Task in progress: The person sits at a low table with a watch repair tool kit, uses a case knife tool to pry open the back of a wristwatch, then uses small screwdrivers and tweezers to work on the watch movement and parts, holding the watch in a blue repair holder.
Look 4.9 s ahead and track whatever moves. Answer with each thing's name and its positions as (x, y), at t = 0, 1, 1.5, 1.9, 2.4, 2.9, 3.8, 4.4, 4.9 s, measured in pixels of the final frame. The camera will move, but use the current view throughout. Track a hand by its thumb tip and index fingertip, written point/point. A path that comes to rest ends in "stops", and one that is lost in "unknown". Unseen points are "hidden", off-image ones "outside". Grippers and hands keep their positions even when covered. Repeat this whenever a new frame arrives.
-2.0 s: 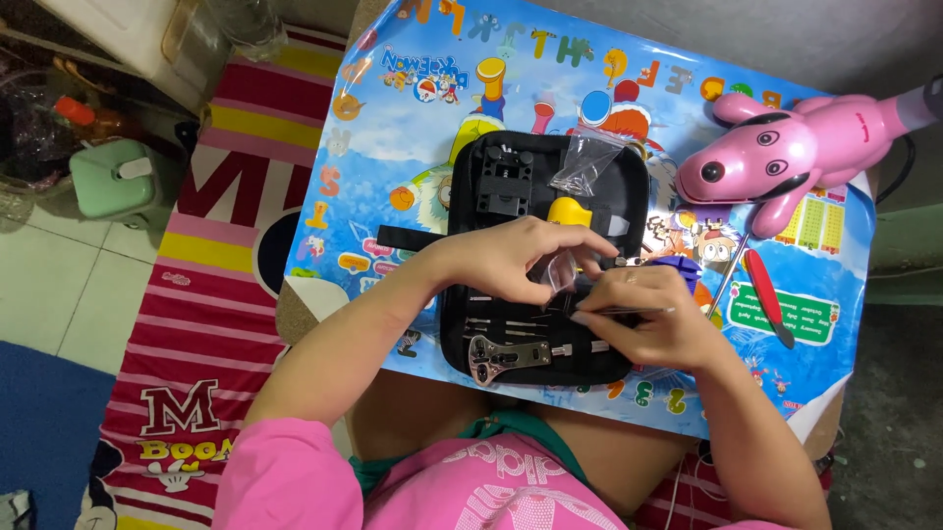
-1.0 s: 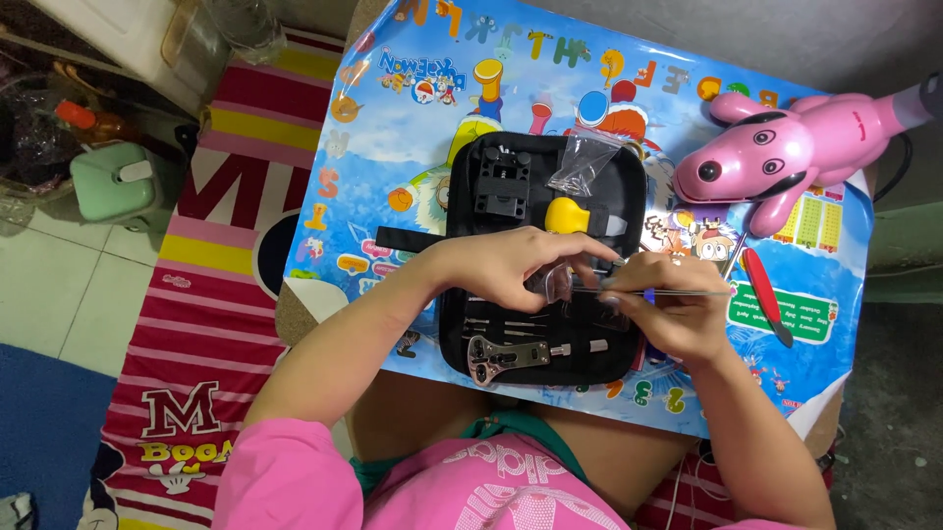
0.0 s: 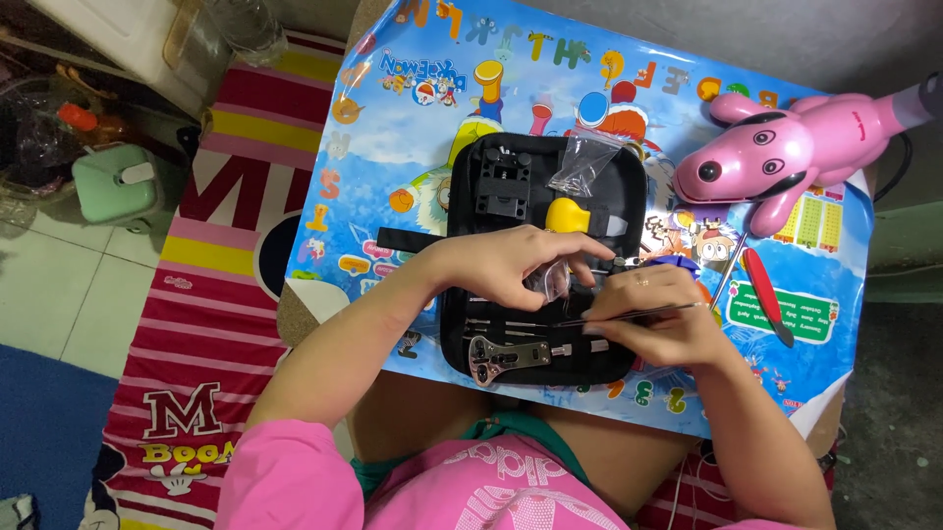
small clear plastic bag of pins: (554, 280) (554, 276) (552, 253) (554, 250) (538, 231) (544, 248) (566, 248) (569, 248) (576, 250)
metal tweezers: (637, 314) (679, 275) (672, 278) (602, 318) (574, 289) (572, 298) (589, 302) (583, 309) (593, 315)
left hand: (536, 300)/(604, 255) (540, 298)/(604, 256) (567, 295)/(598, 240) (532, 262)/(578, 227) (523, 248)/(546, 202) (525, 248)/(541, 230) (543, 245)/(555, 242) (554, 261)/(570, 254) (555, 264)/(577, 252)
right hand: (591, 321)/(589, 325) (630, 272)/(634, 278) (654, 264)/(635, 277) (611, 279)/(598, 261) (582, 249)/(593, 242) (582, 257)/(594, 244) (593, 265)/(609, 255) (595, 267)/(603, 263) (602, 271)/(611, 263)

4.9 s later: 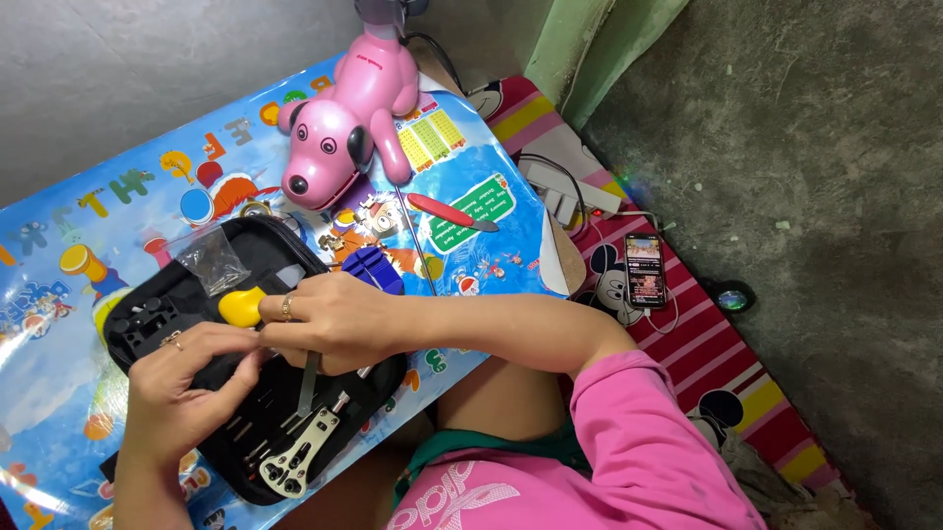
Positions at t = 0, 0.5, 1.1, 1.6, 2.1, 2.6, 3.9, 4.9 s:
black zippered tool case: (256, 356) (256, 356) (256, 356) (256, 356) (256, 356) (256, 356) (157, 420) (59, 397)
small clear plastic bag of pins: (262, 340) (260, 341) (252, 344) (251, 350) (220, 349) (212, 354) (39, 461) (39, 461)
metal tweezers: (308, 380) (307, 379) (311, 373) (318, 380) (346, 287) (341, 299) (473, 172) (413, 220)
left hand: (256, 366)/(257, 345) (252, 363)/(252, 342) (238, 357)/(224, 345) (239, 351)/(222, 344) (182, 329)/(179, 334) (183, 334)/(183, 345) (129, 520)/(88, 482) unknown
right hand: (284, 342)/(277, 335) (280, 342)/(278, 336) (274, 335)/(279, 329) (279, 344)/(302, 340) (276, 273)/(296, 295) (267, 282)/(293, 302) (418, 150)/(433, 191) outside

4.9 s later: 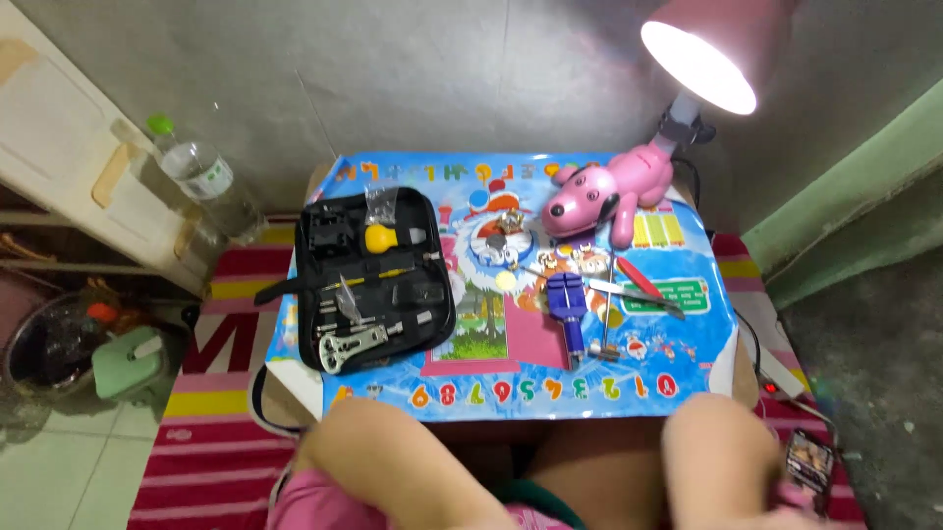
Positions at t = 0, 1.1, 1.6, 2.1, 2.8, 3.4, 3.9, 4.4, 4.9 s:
blue watch link remover holder: (567, 309) (567, 309) (567, 309) (567, 309) (550, 309) (477, 362) stops

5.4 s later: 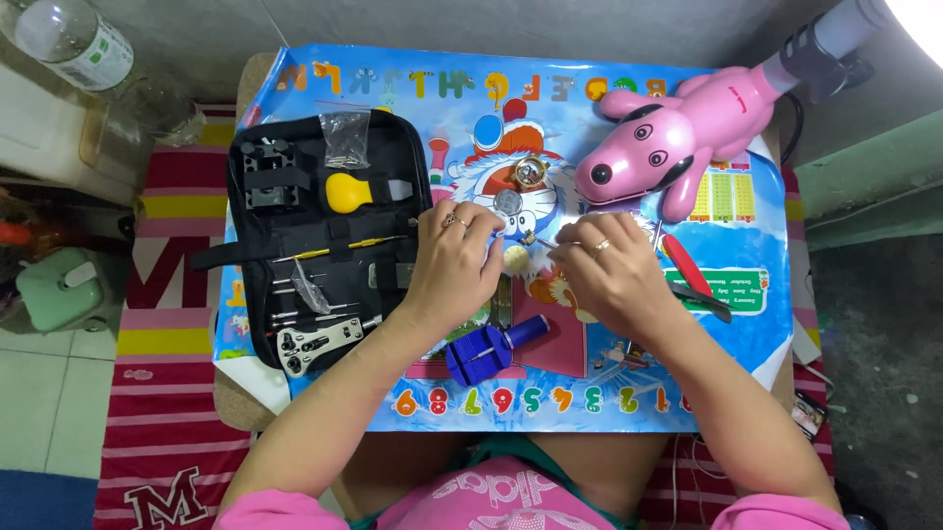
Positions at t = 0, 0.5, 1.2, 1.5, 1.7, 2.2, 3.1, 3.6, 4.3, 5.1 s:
metal tweezers: (695, 297) (695, 297) (695, 297) (695, 297) (689, 296) (673, 293) (623, 269) (613, 268) (591, 181) (697, 284)
left hand: (500, 238)/(503, 231) (485, 221)/(487, 217) (471, 206)/(480, 200) (474, 208)/(479, 204) (474, 206)/(481, 205) (484, 213)/(491, 212) (486, 215)/(493, 216) (491, 219)/(498, 217) (491, 221)/(497, 218) (500, 222)/(507, 222)
right hand: (555, 248)/(561, 252) (554, 180)/(558, 193) (538, 158)/(545, 164) (542, 175)/(553, 181) (570, 250)/(578, 254) (718, 288)/(710, 281) (592, 273)/(596, 268) (588, 272)/(592, 271) (567, 170)/(562, 173) (695, 288)/(698, 296)

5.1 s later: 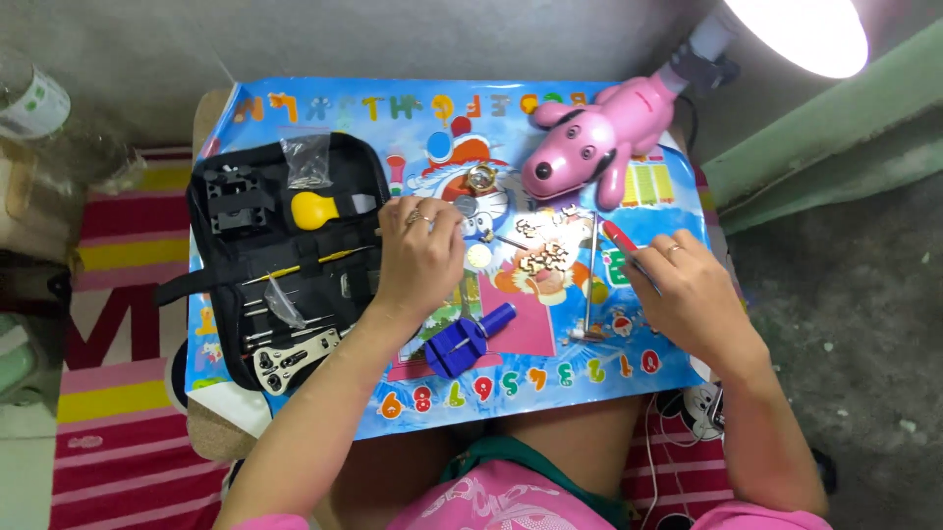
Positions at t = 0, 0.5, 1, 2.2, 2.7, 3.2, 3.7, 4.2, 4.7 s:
blue watch link remover holder: (466, 342) (466, 342) (466, 342) (466, 342) (466, 342) (477, 332) (532, 317) (526, 310) (524, 312)
rose gold metal watch band: (545, 259) (545, 259) (545, 259) (545, 259) (532, 256) (532, 260) (530, 261) (531, 259) (523, 260)
left hand: (455, 221)/(461, 220) (459, 219)/(466, 222) (460, 217)/(467, 221) (467, 222)/(471, 222) (468, 229)/(471, 230) (477, 309)/(471, 277) (503, 330)/(528, 301) (521, 333)/(526, 271) (526, 340)/(523, 274)

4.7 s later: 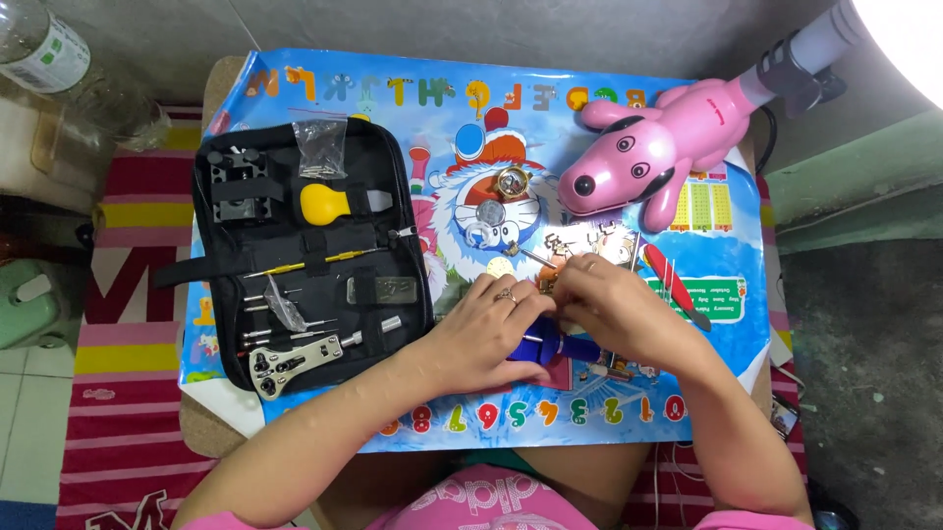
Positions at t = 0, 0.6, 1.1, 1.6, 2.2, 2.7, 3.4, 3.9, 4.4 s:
rose gold metal watch band: (553, 283) (553, 304) (549, 302) (564, 296) (564, 296) (553, 293) (556, 292) stops
left hand: (546, 375)/(551, 303) (539, 303)/(539, 291) (535, 306)/(537, 296) (511, 277)/(523, 279) (509, 293)/(502, 277) (512, 283)/(500, 282) (522, 290)/(516, 285) (521, 286)/(527, 278) (524, 289)/(535, 283)
right hand: (567, 310)/(554, 304) (547, 300)/(538, 300) (550, 308)/(542, 301) (592, 256)/(589, 253) (570, 283)/(561, 280) (551, 289)/(549, 277) stops

